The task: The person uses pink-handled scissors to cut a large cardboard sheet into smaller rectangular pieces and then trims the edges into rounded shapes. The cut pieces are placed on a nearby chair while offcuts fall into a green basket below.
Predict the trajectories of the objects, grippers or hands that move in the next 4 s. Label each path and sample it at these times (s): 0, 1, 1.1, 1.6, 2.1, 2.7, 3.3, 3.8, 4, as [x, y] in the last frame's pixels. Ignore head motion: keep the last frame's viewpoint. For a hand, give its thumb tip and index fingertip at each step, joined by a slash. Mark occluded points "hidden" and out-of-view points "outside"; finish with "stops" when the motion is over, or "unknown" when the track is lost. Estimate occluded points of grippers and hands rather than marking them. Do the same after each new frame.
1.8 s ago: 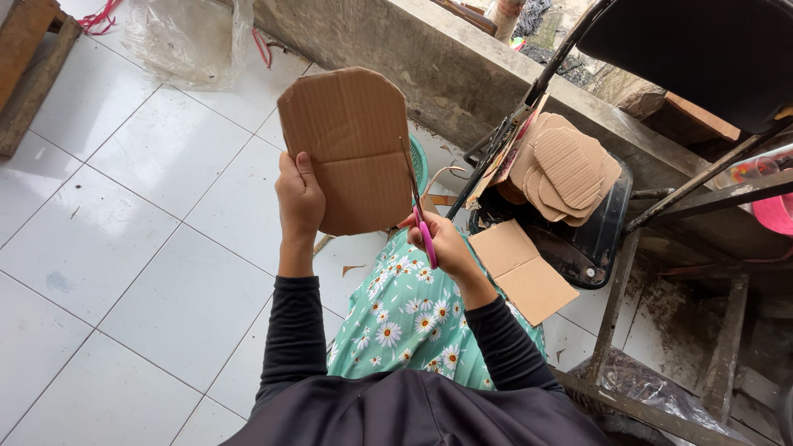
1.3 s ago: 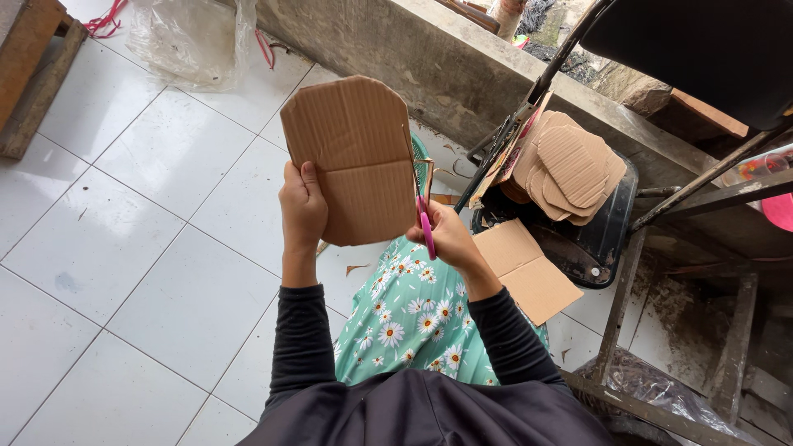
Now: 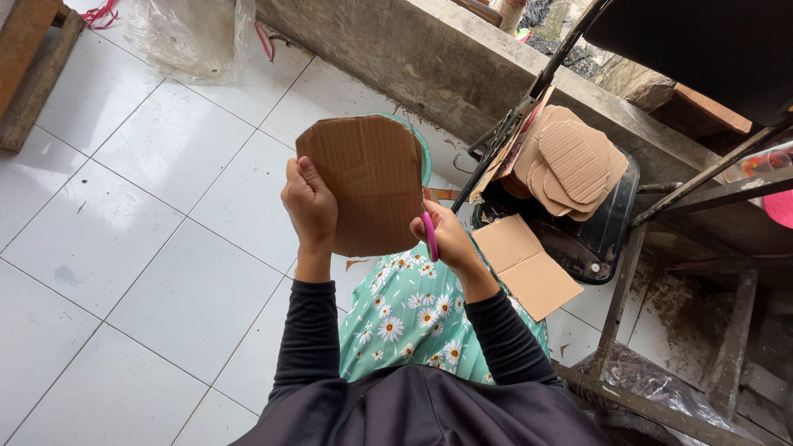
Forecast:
pink-handled scissors: [425, 208] [429, 186] [430, 186] [426, 186] [420, 163] [413, 192] [463, 212] [490, 216] [460, 215]
rounded cardboard piece: [363, 186] [367, 183] [363, 179] [359, 176] [349, 157] [326, 138] [390, 229] [421, 182] [367, 162]
left hand: [305, 158]/[314, 181] [318, 137]/[316, 158] [320, 133]/[314, 153] [343, 117]/[326, 129] [342, 96]/[326, 107] [276, 156]/[294, 163] [364, 184]/[351, 170] [435, 237]/[429, 223] [385, 199]/[388, 189]
right hand: [413, 218]/[405, 216] [417, 211]/[419, 209] [416, 210]/[419, 210] [415, 206]/[415, 211] [411, 179]/[415, 191] [404, 205]/[394, 207] [435, 236]/[437, 224] [450, 225]/[456, 233] [439, 225]/[427, 226]

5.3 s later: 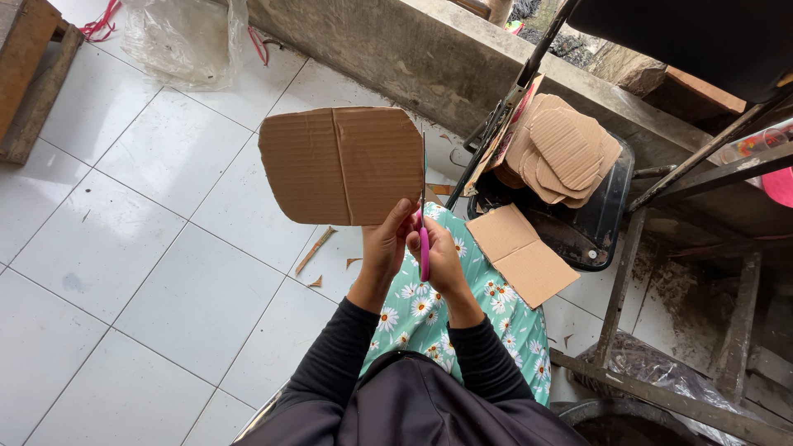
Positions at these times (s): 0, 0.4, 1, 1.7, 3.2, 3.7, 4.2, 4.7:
pink-handled scissors: [423, 217] [437, 214] [444, 209] [451, 211] [415, 216] [418, 215] [426, 213] [428, 203]
rounded cardboard piece: [342, 166] [359, 163] [365, 163] [354, 146] [336, 130] [345, 141] [356, 150] [360, 155]
left hand: [404, 203]/[406, 198] [412, 210]/[410, 197] [417, 217]/[415, 198] [394, 217]/[392, 192] [280, 144]/[295, 152] [289, 151]/[300, 155] [303, 154]/[312, 153] [310, 158]/[318, 158]
right hand: [412, 233]/[405, 233] [420, 230]/[418, 232] [430, 224]/[424, 220] [435, 226]/[442, 236] [401, 240]/[402, 241] [397, 235]/[407, 236] [408, 229]/[403, 225] [412, 217]/[407, 204]

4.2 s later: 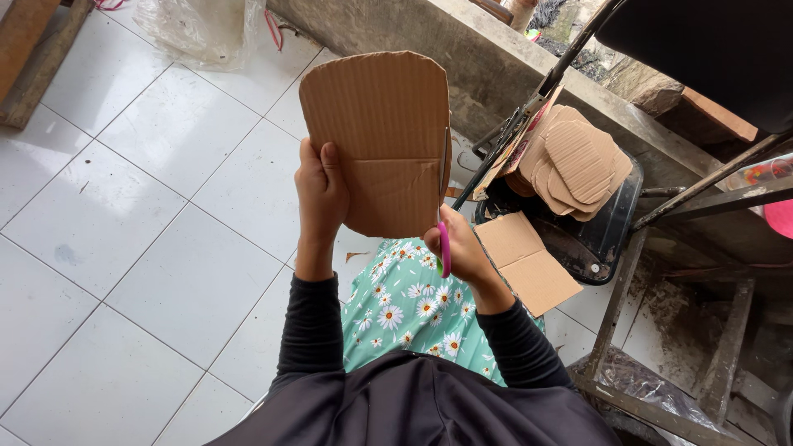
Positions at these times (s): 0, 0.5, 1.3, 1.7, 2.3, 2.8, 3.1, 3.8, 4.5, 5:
pink-handled scissors: [442, 213] [445, 204] [429, 188] [424, 191] [422, 175] [419, 166] [422, 170] [421, 154] [503, 191] [584, 307]
rounded cardboard piece: [378, 145] [382, 151] [367, 161] [369, 166] [371, 164] [363, 164] [368, 169] [345, 140] [428, 148] [556, 155]
left hand: [326, 146]/[334, 145] [332, 150]/[339, 151] [312, 146]/[324, 165] [315, 140]/[323, 162] [322, 136]/[330, 157] [318, 128]/[319, 148] [326, 131]/[326, 151] [328, 88]/[313, 100] [381, 137]/[386, 133] [522, 142]/[517, 139]
right hand: [425, 228]/[418, 223] [430, 216]/[423, 203] [417, 202]/[424, 216] [413, 203]/[406, 195] [409, 187]/[413, 203] [407, 191]/[411, 199] [410, 186]/[415, 196] [414, 186]/[425, 183] [474, 201]/[473, 196] [548, 300]/[545, 298]

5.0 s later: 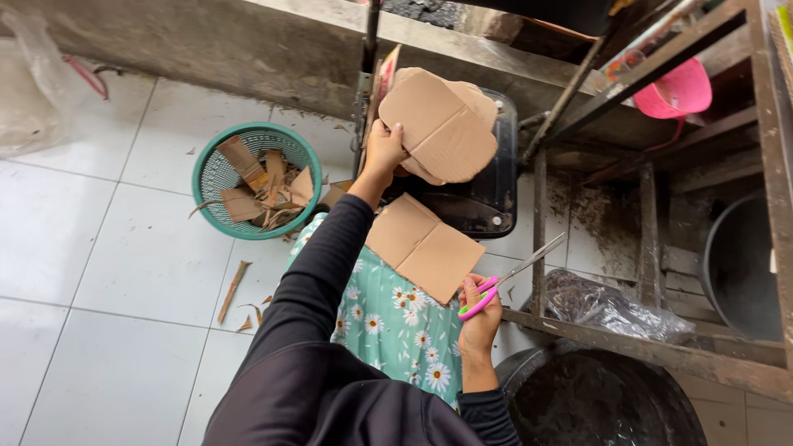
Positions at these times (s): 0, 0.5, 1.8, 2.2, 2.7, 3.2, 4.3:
pink-handled scissors: [506, 276] [500, 286] [392, 326] [367, 335] [326, 315] [327, 299] [331, 317]
rounded cardboard piece: [437, 125] [459, 123] stops
rectangular cardboard piece: [423, 247] [440, 234] outside outside outside outside outside
left hand: [401, 121]/[398, 117] [395, 217]/[373, 206] [130, 273]/[167, 265] [85, 291]/[124, 280] [63, 319]/[111, 308] outside/[38, 281] [38, 314]/[77, 299]
right hand: [470, 281]/[468, 279] [478, 279]/[480, 281] [378, 357]/[375, 322] [356, 375]/[353, 332] [313, 370]/[325, 317] [314, 360]/[329, 304] [325, 354]/[314, 317]

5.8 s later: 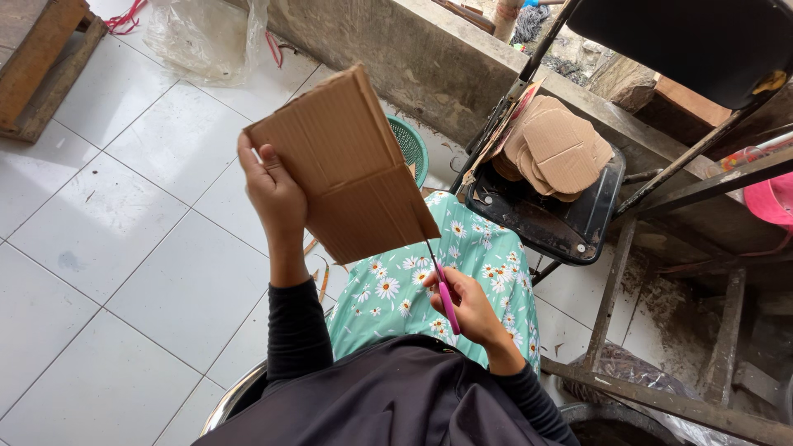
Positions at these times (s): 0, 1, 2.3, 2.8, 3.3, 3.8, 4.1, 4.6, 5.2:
pink-handled scissors: [439, 273] [450, 259] [453, 267] [413, 294] [436, 301] [445, 296] [461, 301] [450, 289] [459, 281]
rectangular cardboard piece: [347, 171] [369, 156] [388, 193] [360, 242] [376, 247] [380, 258] [393, 266] [385, 258] [398, 269]
left hand: [263, 146]/[243, 128] [314, 150]/[311, 143] [333, 160]/[281, 119] [365, 133]/[356, 150] [409, 127]/[380, 154] [379, 158]/[360, 177] [402, 170]/[380, 180] [394, 165]/[369, 181] [414, 182]/[390, 192]
right hand: [426, 298]/[425, 287] [437, 290]/[432, 277] [438, 296]/[443, 279] [413, 345]/[403, 297] [432, 329]/[430, 327] [444, 341]/[435, 314] [458, 327]/[435, 280] [438, 309]/[447, 318] [453, 309]/[442, 289]

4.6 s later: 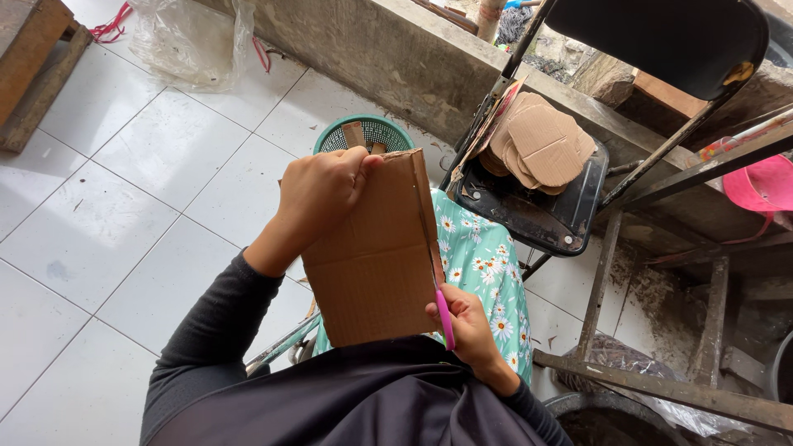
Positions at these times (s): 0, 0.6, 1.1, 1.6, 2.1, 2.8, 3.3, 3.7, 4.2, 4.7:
pink-handled scissors: [437, 282] [447, 275] [451, 264] [441, 234] [436, 206] [455, 144] [419, 155] [409, 148] [410, 149] [411, 157]
rectangular cardboard piece: [370, 250] [383, 261] [391, 264] [383, 228] [371, 209] [364, 110] [336, 90] [331, 105] [335, 113] [333, 124]
left hand: [376, 159]/[353, 176] [397, 175]/[374, 186] [405, 181]/[391, 179] [332, 200]/[330, 179] [315, 182]/[312, 156] [315, 138]/[313, 115] [377, 122]/[374, 117] [382, 126]/[382, 129] [378, 129]/[383, 132] [381, 138]/[377, 137]
right hand: [425, 302]/[435, 311] [441, 302]/[431, 284] [443, 291]/[430, 267] [431, 256]/[423, 251] [427, 233]/[422, 238] [454, 162]/[437, 177] [407, 171]/[401, 177] [402, 161]/[390, 162] [400, 171]/[397, 162] [398, 174]/[396, 172]

